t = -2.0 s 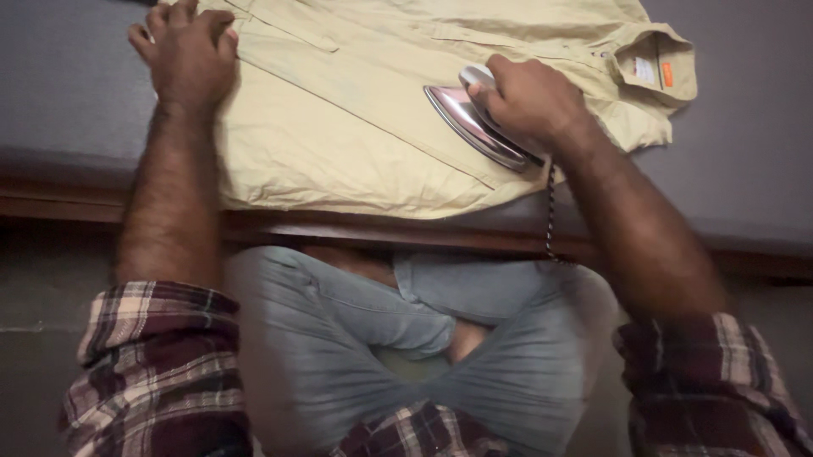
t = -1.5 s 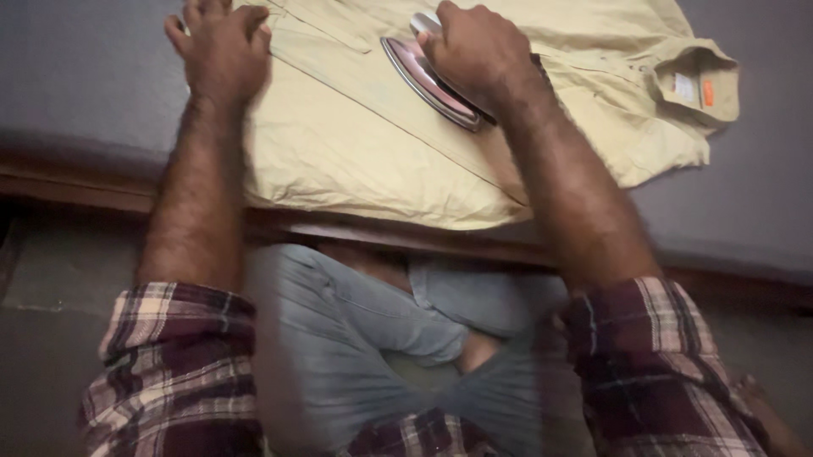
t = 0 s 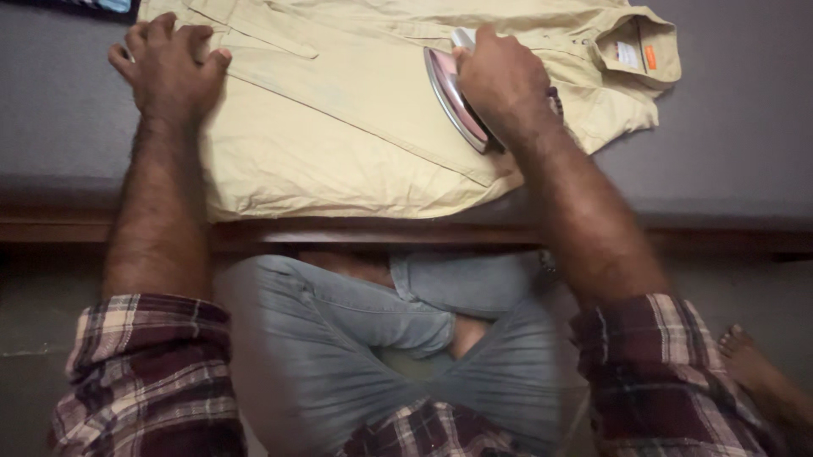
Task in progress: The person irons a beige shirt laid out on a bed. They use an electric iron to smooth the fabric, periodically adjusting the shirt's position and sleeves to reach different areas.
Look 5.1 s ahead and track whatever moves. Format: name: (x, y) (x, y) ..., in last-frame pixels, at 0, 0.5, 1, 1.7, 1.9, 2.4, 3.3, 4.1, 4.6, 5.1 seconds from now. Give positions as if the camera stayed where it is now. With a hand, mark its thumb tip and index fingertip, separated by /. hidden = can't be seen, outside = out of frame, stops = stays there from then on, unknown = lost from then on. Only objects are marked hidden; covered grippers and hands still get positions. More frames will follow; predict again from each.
chrome electric iron: (467, 96) (526, 108) (548, 113) (626, 105) (641, 104) (603, 97) (565, 91) (606, 103) (593, 98) (485, 75)
left hand: (228, 58)/(209, 37) (229, 58)/(211, 38) (239, 50)/(217, 20) (548, 183)/(535, 111) (548, 184)/(536, 110) (544, 183)/(531, 109) (431, 82)/(392, 40) (410, 78)/(364, 34) (407, 77)/(362, 32) (375, 67)/(348, 31)
right hand: (458, 50)/(484, 50) (525, 63)/(551, 62) (546, 79)/(563, 70) (628, 84)/(649, 66) (641, 77)/(663, 60) (592, 64)/(615, 63) (557, 51)/(579, 56) (604, 65)/(626, 66) (586, 58)/(609, 66) (469, 33)/(493, 37)

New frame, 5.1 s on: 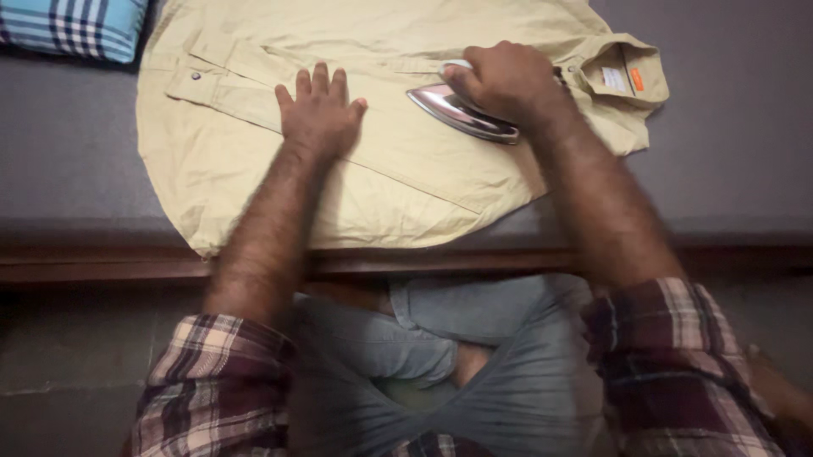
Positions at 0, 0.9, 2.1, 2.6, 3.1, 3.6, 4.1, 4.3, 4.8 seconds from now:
chrome electric iron: (466, 108) (389, 107) (423, 122) (365, 125) (435, 132) (489, 138) (445, 163) (433, 171) (379, 146)
left hand: (362, 102)/(337, 68) (303, 89)/(286, 57) (300, 82)/(285, 55) (295, 85)/(278, 50) stops
right hand: (449, 70)/(473, 73) (362, 67)/(393, 72) (400, 84)/(430, 91) (333, 91)/(368, 93) (416, 97)/(445, 101) (477, 104)/(501, 109) (432, 140)/(456, 140) (419, 153)/(441, 146) (352, 114)/(385, 112)

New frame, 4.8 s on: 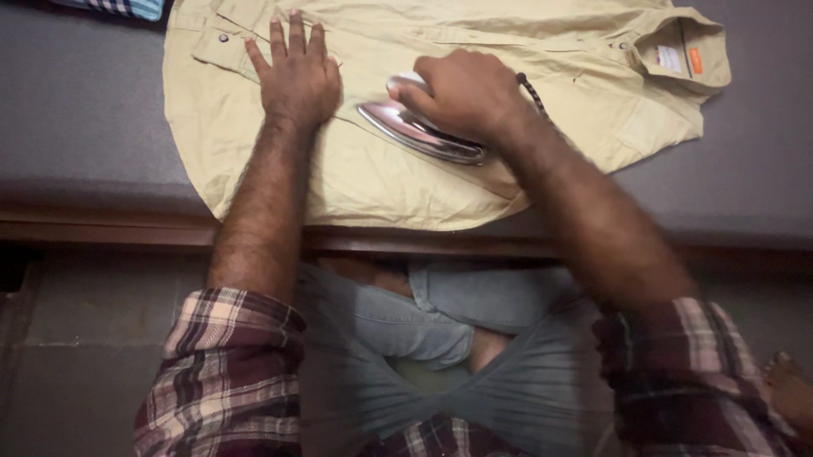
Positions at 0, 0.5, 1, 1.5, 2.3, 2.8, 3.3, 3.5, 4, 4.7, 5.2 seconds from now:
chrome electric iron: (420, 126) (416, 94) (423, 88) (409, 105) (406, 103) (406, 81) (416, 122) (427, 132) (454, 120) (484, 103) (483, 137)
left hand: (333, 60)/(314, 21) (351, 70)/(346, 33) (348, 74)/(335, 37) (330, 61)/(315, 26) (335, 66)/(312, 18) (343, 67)/(338, 36) (339, 60)/(331, 28) stops
right hand: (395, 90)/(428, 89) (391, 41)/(426, 52) (401, 32)/(434, 46) (384, 65)/(414, 65) (382, 69)/(411, 65) (386, 30)/(414, 44) (394, 97)/(417, 90) (403, 116)/(424, 107) (432, 86)/(462, 92) (467, 60)/(499, 71) (463, 117)/(489, 107)

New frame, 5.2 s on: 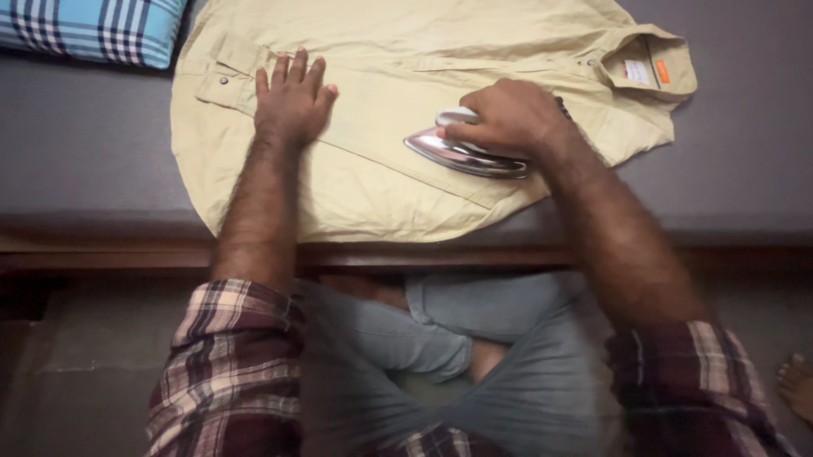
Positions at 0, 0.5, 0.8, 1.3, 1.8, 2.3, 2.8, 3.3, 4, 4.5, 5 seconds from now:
chrome electric iron: (466, 150) (478, 174) (481, 154) (504, 124) (508, 134) (500, 166) (492, 153) (476, 124) (457, 117) (435, 139) (433, 157)
right hand: (446, 132)/(470, 122) (455, 169)/(490, 156) (454, 132)/(498, 134) (484, 81)/(524, 97) (489, 96)/(523, 105) (484, 147)/(514, 145) (472, 126)/(503, 135) (462, 69)/(493, 95) (435, 65)/(467, 82) (410, 107)/(443, 117) (408, 131)/(449, 141)

